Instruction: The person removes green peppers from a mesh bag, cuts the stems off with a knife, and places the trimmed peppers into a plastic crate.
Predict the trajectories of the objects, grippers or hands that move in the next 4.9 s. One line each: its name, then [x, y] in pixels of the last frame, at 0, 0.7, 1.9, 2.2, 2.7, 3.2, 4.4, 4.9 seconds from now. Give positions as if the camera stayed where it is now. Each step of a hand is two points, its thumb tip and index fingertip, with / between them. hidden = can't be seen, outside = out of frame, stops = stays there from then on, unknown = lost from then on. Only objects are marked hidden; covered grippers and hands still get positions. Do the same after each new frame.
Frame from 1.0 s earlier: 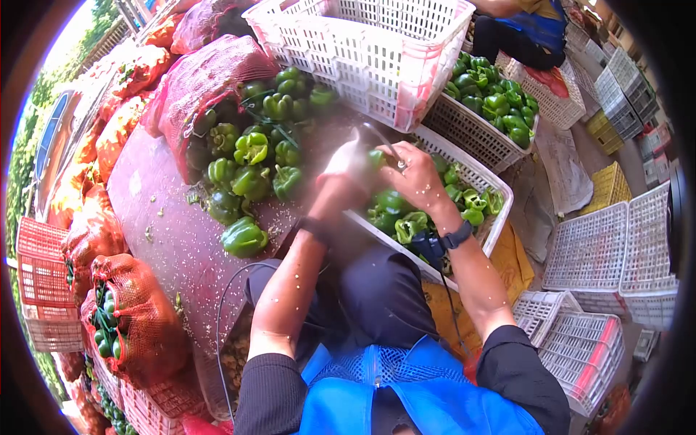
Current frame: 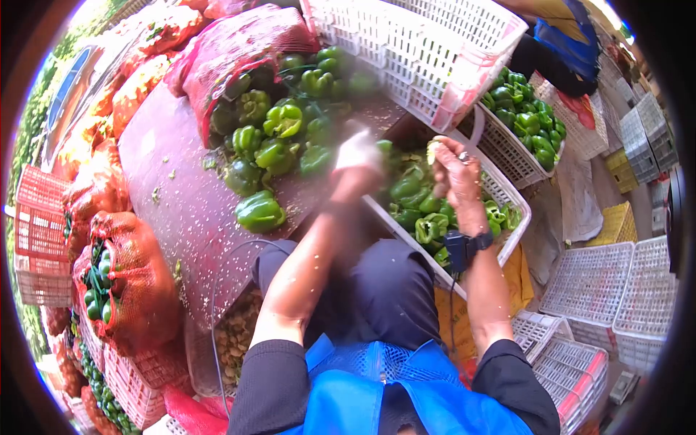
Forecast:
curved knife: [476, 128] hidden [378, 182] [394, 132] [412, 134] [454, 142] [438, 138] [462, 119]
green bell pepper: [316, 161] [314, 162] [352, 133] [377, 148] [382, 162] [360, 146] [403, 146] hidden
left hand: [379, 154]/[369, 152] [221, 188]/[222, 181] [340, 126]/[341, 121] [360, 133]/[374, 136] [372, 160]/[373, 144] [322, 120]/[354, 122] [404, 169]/[388, 152] [380, 112]/[384, 120]
right hand: [436, 147]/[436, 141] [317, 180]/[324, 142] [386, 189]/[388, 198] [388, 153]/[389, 130] [385, 165]/[383, 151] [431, 160]/[446, 140] [417, 142]/[424, 127] [424, 144]/[427, 136]

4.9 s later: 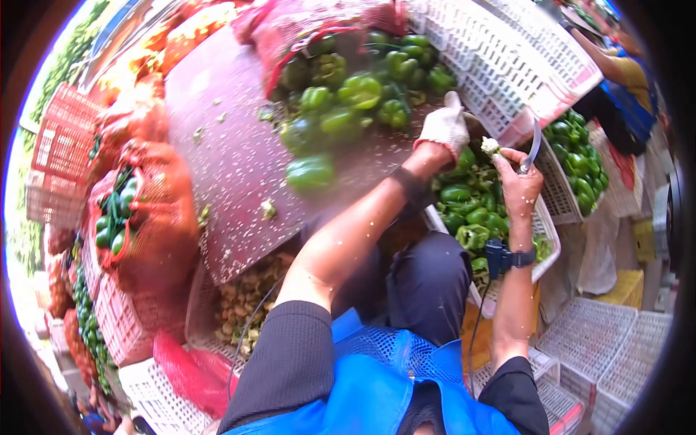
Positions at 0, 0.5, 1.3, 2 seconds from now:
curved knife: [534, 144] [484, 118] [361, 81] [542, 141]
large green bell pepper: [311, 174] [311, 174] [362, 110] [462, 159]
left hand: [461, 113]/[459, 121] [256, 149]/[268, 152] [377, 126]/[360, 105] [471, 145]/[475, 135]
right hand: [494, 155]/[499, 149] [337, 176]/[325, 147] [358, 135]/[354, 92] [512, 168]/[506, 150]

